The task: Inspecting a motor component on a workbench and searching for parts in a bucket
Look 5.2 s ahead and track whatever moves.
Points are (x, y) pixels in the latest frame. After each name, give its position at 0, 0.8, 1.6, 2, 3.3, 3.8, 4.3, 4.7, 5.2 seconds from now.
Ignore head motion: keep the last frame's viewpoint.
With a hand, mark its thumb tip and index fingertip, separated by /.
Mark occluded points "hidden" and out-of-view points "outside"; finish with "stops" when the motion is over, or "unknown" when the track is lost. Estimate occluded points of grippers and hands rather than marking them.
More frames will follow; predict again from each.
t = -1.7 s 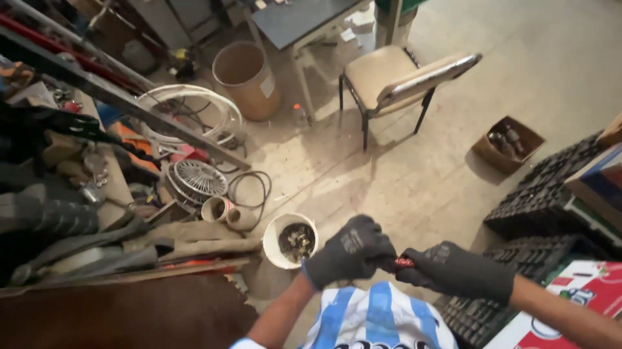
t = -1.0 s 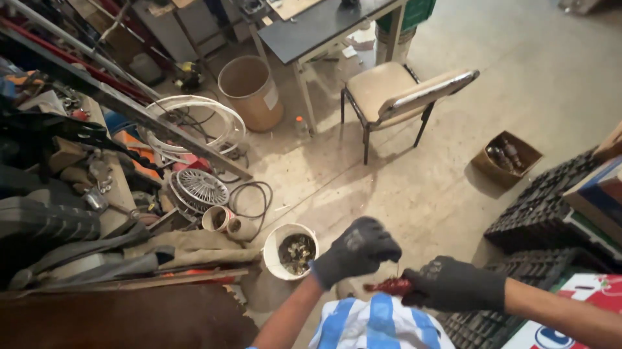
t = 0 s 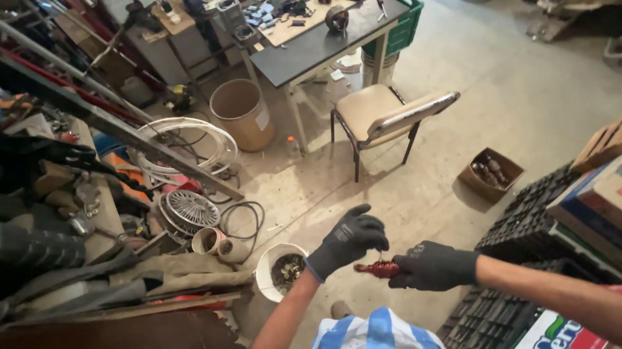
coiled copper wire bundle: (381, 269) (378, 167) (389, 157) (379, 120) (339, 41) (343, 20) (360, 16) (358, 20) (347, 20)
left hand: (383, 247)/(386, 247) (375, 196)/(377, 196) (374, 121)/(384, 124) (362, 100)/(373, 99) (334, 65)/(335, 63) (338, 45)/(341, 45) (354, 24)/(353, 20) (355, 49)/(359, 48) (341, 13)/(340, 10)
right hand: (398, 287)/(399, 272) (380, 180)/(388, 184) (402, 158)/(398, 156) (389, 122)/(371, 123) (352, 49)/(351, 42) (358, 29)/(351, 20) (370, 20)/(369, 21) (364, 21)/(365, 29) (351, 18)/(349, 26)

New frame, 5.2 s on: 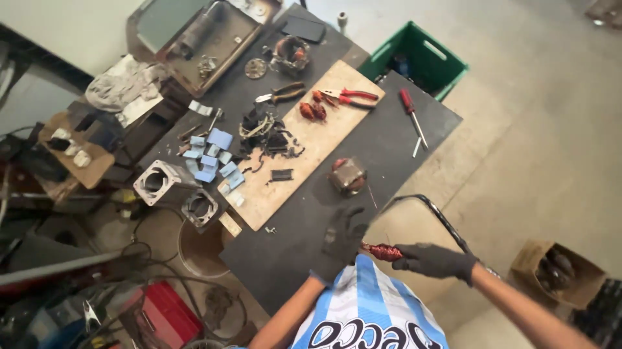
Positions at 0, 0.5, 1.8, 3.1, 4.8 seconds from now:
coiled copper wire bundle: (385, 252) (389, 246) (409, 256) (417, 209) (442, 266)
left hand: (366, 221)/(362, 203) (389, 244)/(391, 244) (373, 167)/(350, 155) (335, 169)/(334, 169) (344, 218)/(343, 208)
right hand: (397, 267)/(389, 254) (379, 256)/(385, 224) (390, 248)/(394, 262) (404, 205)/(406, 203) (436, 246)/(437, 244)

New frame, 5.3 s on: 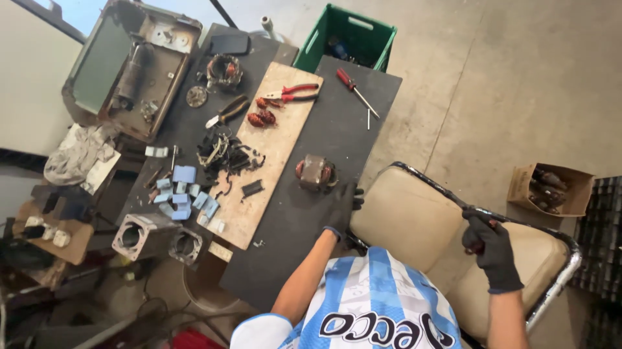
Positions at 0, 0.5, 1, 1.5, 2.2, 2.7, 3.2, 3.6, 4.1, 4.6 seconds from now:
coiled copper wire bundle: (483, 236) (512, 230) (353, 183) (354, 207) (369, 183) (347, 172) (345, 173) (409, 193) (428, 222) (393, 210)
left hand: (352, 186)/(357, 186) (354, 184)/(359, 182) (404, 227)/(402, 225) (342, 214)/(344, 210) (346, 214)/(348, 207) (296, 155)/(299, 158) (297, 165)/(300, 164) (297, 159)/(300, 161) (344, 188)/(346, 197) (349, 191)/(347, 190)
right hand: (475, 224)/(466, 217) (498, 226)/(505, 220) (345, 189)/(345, 181) (339, 198)/(339, 200) (357, 178)/(357, 174) (338, 175)/(337, 172) (335, 178)/(337, 178) (396, 194)/(396, 193) (419, 216)/(416, 212) (384, 207)/(385, 201)

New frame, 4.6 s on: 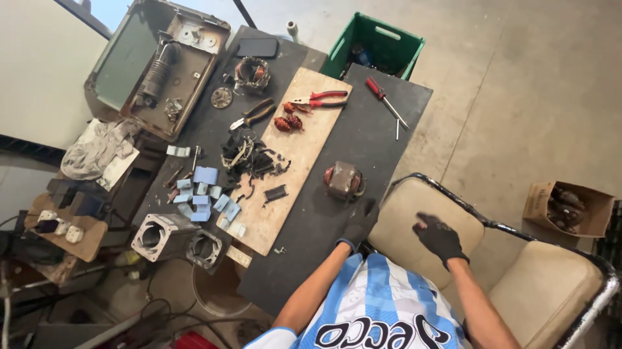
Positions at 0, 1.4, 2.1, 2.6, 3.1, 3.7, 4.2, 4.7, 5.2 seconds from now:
coiled copper wire bundle: (423, 226) (382, 177) (401, 197) (421, 198) (372, 184) (379, 178) (374, 176) (465, 225) (425, 209)
left hand: (377, 205)/(373, 203) (353, 200)/(348, 206) (360, 202)/(351, 203) (395, 192)/(399, 195) (421, 242)/(420, 246) (325, 204)/(321, 195) (329, 167)/(330, 166) (321, 188)/(321, 185) (366, 207)/(362, 190)
right hand: (415, 223)/(414, 216) (368, 176)/(368, 175) (390, 194)/(388, 191) (407, 202)/(405, 195) (368, 187)/(367, 178) (369, 178)/(376, 184) (365, 176)/(370, 181) (448, 222)/(449, 228) (413, 203)/(411, 204)

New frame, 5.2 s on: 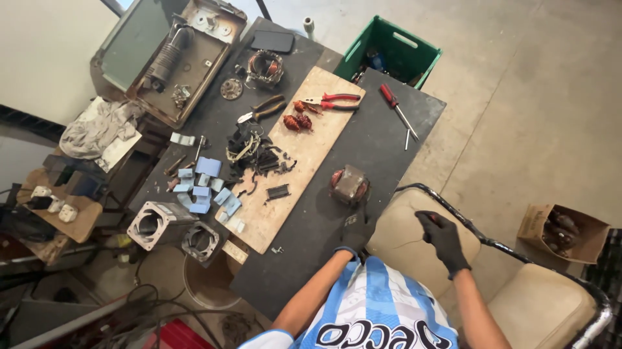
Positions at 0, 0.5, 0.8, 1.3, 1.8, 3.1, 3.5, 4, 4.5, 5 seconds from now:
coiled copper wire bundle: (431, 223) (468, 264) (452, 239) (380, 200) (379, 190) (370, 185) (370, 191) (431, 228) (422, 228) (455, 246)
left hand: (370, 214)/(368, 197) (369, 197)/(374, 199) (372, 200)/(379, 201) (381, 212)/(385, 214) (323, 178)/(320, 178) (342, 173)/(338, 173) (329, 173)/(326, 175) (318, 178)/(314, 179) (381, 207)/(376, 206) (378, 198)/(383, 204)
right hand: (420, 216)/(417, 216) (454, 262)/(451, 265) (449, 237)/(467, 217) (368, 200)/(373, 198) (362, 190)/(365, 188) (351, 185)/(356, 187) (357, 192)/(358, 191) (418, 228)/(419, 223) (410, 227)/(409, 223) (439, 243)/(441, 241)

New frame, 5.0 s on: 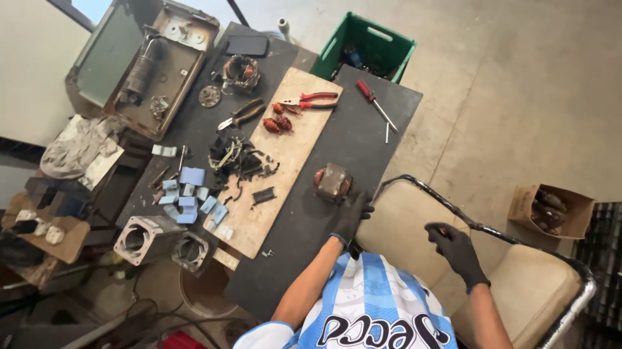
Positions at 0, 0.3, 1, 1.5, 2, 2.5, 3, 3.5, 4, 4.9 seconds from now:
coiled copper wire bundle: (443, 232) (448, 255) (352, 197) (375, 200) (361, 187) (355, 189) (391, 204) (380, 200) (376, 202) (428, 239)
left hand: (365, 191)/(370, 196) (364, 196)/(365, 195) (345, 215)/(340, 217) (303, 184)/(302, 181) (331, 169)/(326, 169) (317, 178)/(316, 174) (314, 171)/(314, 172) (315, 176)/(317, 178) (316, 179)/(321, 183) (367, 200)/(372, 201)
right hand: (426, 230)/(429, 228) (439, 256)/(443, 263) (331, 192)/(334, 186) (361, 190)/(362, 186) (343, 184)/(345, 180) (335, 191)/(337, 187) (378, 203)/(379, 202) (370, 204)/(369, 202) (368, 204)/(365, 200) (420, 236)/(431, 223)

